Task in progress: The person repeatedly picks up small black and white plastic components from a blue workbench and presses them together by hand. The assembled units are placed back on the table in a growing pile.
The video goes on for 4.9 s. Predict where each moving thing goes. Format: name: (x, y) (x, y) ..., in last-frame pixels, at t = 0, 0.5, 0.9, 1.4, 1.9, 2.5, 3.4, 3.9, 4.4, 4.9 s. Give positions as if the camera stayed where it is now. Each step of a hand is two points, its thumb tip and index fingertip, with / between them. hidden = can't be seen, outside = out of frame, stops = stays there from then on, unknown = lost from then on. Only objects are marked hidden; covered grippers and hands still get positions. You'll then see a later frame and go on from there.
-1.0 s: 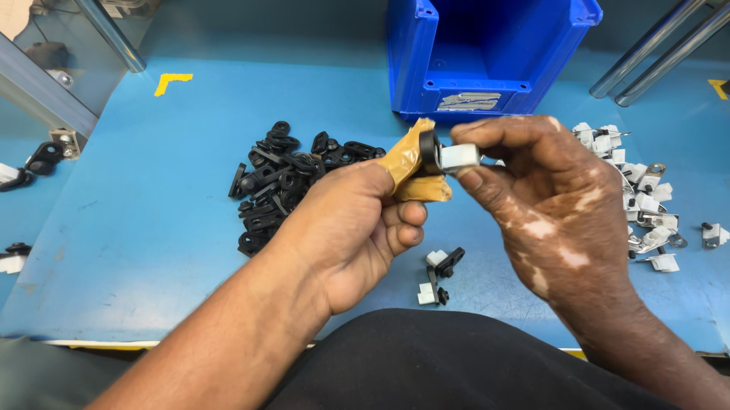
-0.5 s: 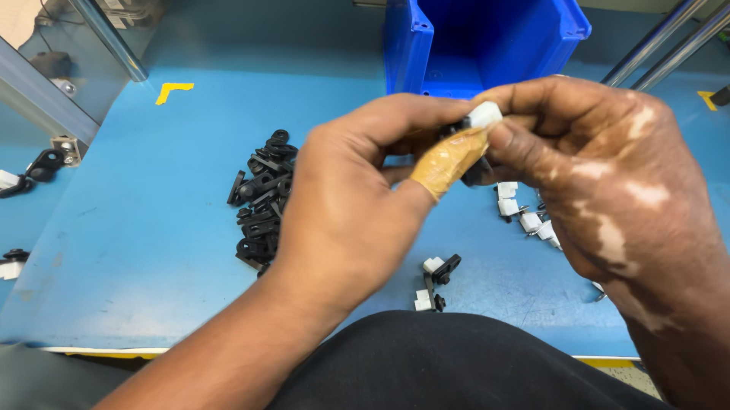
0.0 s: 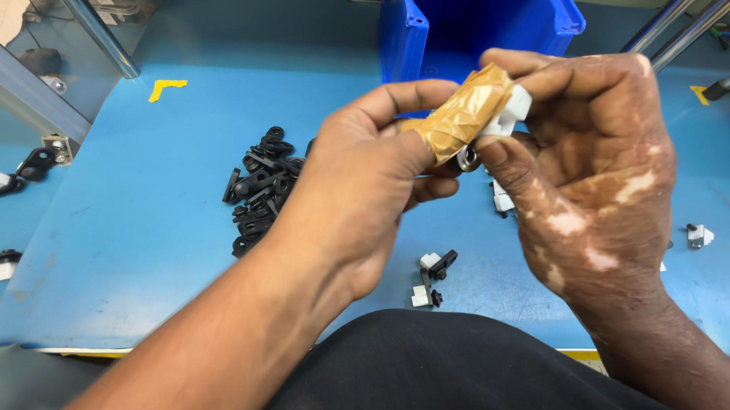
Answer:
black rubber cover: (465, 159) (498, 136) (554, 94) (584, 111) (612, 127) (508, 207) (462, 274) stops
white plastic switch with metal plate: (506, 112) (548, 94) (641, 86) (610, 147) (614, 156) (518, 213) (451, 277) stops
black rubber cover: hidden hidden hidden hidden hidden hidden (382, 166) (423, 120) (453, 122) (482, 102)
white plastic switch with metal plate: hidden hidden hidden hidden hidden hidden (459, 149) (468, 135) (480, 122) (508, 79)
left hand: (456, 125)/(458, 95) (466, 122)/(484, 76) (525, 99)/(535, 55) (589, 110)/(584, 33) (575, 141)/(597, 83) (435, 156)/(427, 142) (357, 158)/(378, 143) (392, 147)/(431, 151) (411, 141)/(443, 142) (451, 109)/(456, 46)
right hand: (484, 142)/(537, 85) (521, 103)/(590, 66) (597, 116)/(619, 86) (602, 149)/(634, 106) (618, 178)/(693, 138) (502, 234)/(528, 208) (454, 164)/(453, 141) (466, 154)/(469, 120) (486, 126)/(491, 92) (496, 107)/(545, 53)

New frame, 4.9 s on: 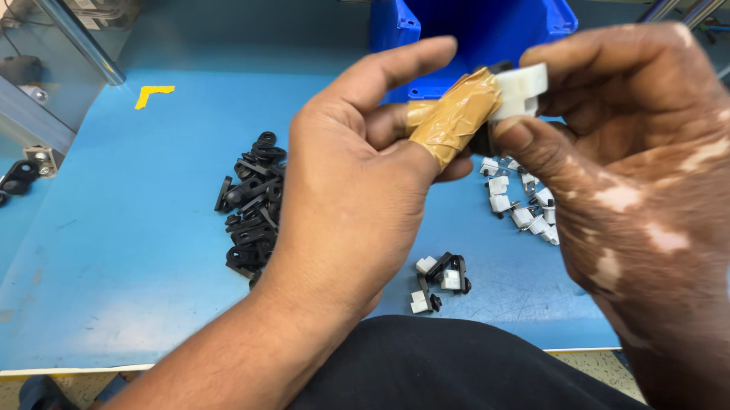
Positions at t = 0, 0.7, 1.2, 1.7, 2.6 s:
black rubber cover: (490, 114) (574, 162) (655, 161) outside (607, 146)
white plastic switch with metal plate: (518, 91) (654, 123) outside outside (629, 162)
left hand: (458, 122)/(460, 55) (534, 143)/(561, 88) (665, 157)/(680, 86) (667, 155)/(697, 87) (590, 110)/(593, 92)
right hand: (506, 120)/(557, 64) (622, 128)/(671, 93) outside outside (632, 191)/(716, 126)

